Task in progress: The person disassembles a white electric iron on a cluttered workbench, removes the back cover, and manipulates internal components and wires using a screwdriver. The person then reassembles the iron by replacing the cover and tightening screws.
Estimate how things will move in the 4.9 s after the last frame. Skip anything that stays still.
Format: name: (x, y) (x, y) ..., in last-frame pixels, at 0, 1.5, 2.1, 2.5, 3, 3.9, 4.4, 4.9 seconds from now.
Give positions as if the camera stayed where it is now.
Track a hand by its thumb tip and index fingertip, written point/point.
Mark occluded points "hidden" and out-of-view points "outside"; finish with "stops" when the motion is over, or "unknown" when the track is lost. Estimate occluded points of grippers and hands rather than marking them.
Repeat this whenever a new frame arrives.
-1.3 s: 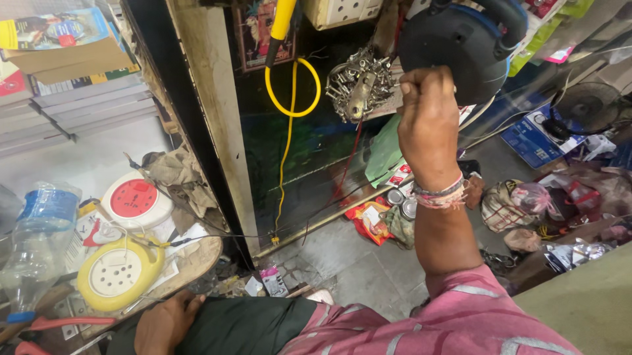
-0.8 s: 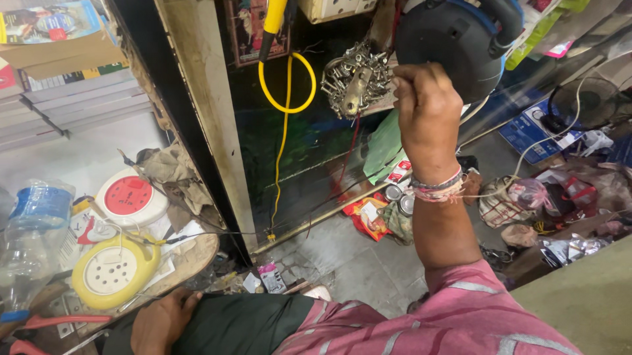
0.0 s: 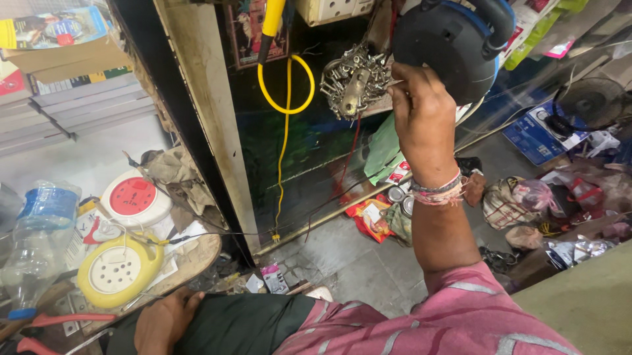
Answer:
magnet covered with metal screws: (355, 82) (355, 82) (355, 82) (355, 81) (352, 78) (346, 76) (347, 75) (341, 78)
black and blue extension reel: (450, 47) (450, 47) (450, 47) (450, 51) (438, 51) stops
right hand: (394, 88)/(395, 67) (390, 93)/(392, 80) (393, 96)/(395, 69) (396, 102)/(393, 65) (371, 98)/(394, 82) (365, 100)/(364, 73) (369, 95)/(365, 69) (373, 91)/(374, 71)

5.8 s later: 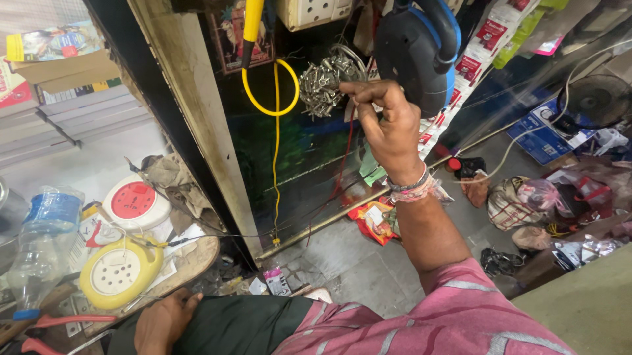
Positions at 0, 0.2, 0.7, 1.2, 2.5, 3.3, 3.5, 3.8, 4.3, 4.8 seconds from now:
black and blue extension reel: (416, 57) (416, 58) (409, 60) (415, 63) (409, 64) (432, 51) (427, 50) stops
right hand: (362, 99)/(364, 96) (361, 100)/(364, 96) (349, 109)/(343, 79) (353, 106)/(348, 69) (347, 127)/(328, 116) (339, 94)/(342, 58) (345, 87)/(345, 68) (358, 82)/(360, 67) (368, 76)/(360, 62) (363, 76)/(345, 59)

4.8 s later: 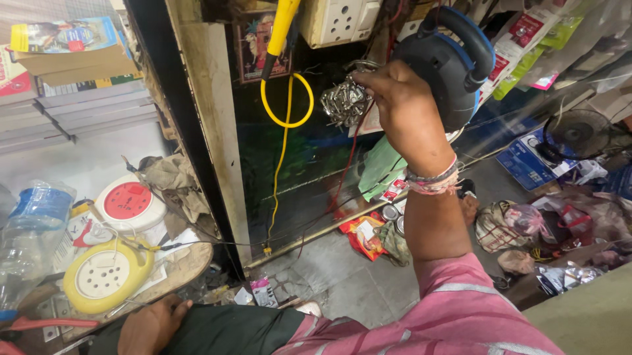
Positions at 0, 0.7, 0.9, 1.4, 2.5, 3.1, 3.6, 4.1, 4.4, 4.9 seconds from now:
black and blue extension reel: (442, 73) (442, 73) (442, 73) (442, 73) (442, 73) (442, 73) (442, 73) (428, 81) (436, 75) (436, 75)
right hand: (375, 93)/(359, 76) (371, 95)/(366, 86) (371, 96)/(365, 82) (374, 92)/(377, 85) (359, 110)/(359, 87) (372, 99)/(365, 84) (367, 112)/(364, 101) (345, 109)/(352, 92) (365, 109)/(363, 100) (369, 114)/(372, 109)

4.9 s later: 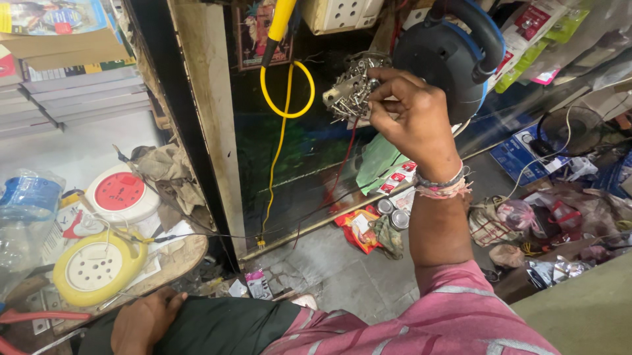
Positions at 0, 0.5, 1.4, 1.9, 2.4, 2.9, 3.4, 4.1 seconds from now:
left hand: (184, 295)/(175, 299) (183, 295)/(174, 299) (184, 295)/(175, 299) (190, 302)/(182, 300) outside outside outside outside
right hand: (371, 104)/(375, 98) (361, 106)/(364, 97) (375, 87)/(376, 85) (324, 172)/(328, 171) outside outside outside outside

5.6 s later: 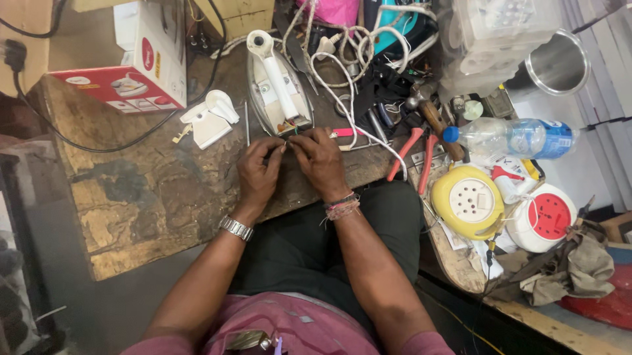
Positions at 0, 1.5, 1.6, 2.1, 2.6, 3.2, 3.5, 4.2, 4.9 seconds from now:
small metal screw: (286, 143) hidden hidden hidden hidden hidden hidden hidden (302, 137)
left hand: (281, 147)/(280, 142) (297, 134)/(292, 123) (296, 135)/(292, 125) (292, 139)/(289, 128) (293, 138)/(288, 128) (296, 136)/(291, 128) stops
right hand: (293, 145)/(293, 137) (304, 135)/(306, 123) (304, 135)/(305, 125) (302, 135)/(303, 126) (321, 121)/(320, 112) (303, 145)/(306, 142) (301, 143)/(307, 142) (308, 139)/(311, 138) (302, 138)/(313, 131)

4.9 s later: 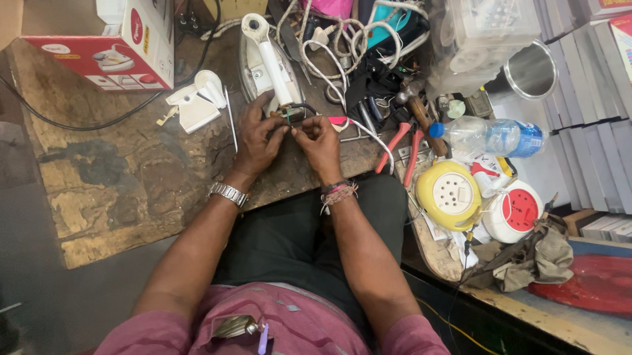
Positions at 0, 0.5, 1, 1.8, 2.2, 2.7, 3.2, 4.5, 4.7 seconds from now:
left hand: (287, 127)/(285, 118) (286, 126)/(284, 119) (286, 125)/(284, 115) (279, 127)/(272, 115) (276, 126)/(267, 107) (274, 126)/(265, 101) (272, 126)/(265, 104) (281, 112)/(271, 85) (283, 112)/(272, 88)
right hand: (292, 128)/(303, 121) (290, 131)/(300, 123) (289, 129)/(290, 120) (291, 128)/(292, 121) (289, 121)/(291, 116) stops

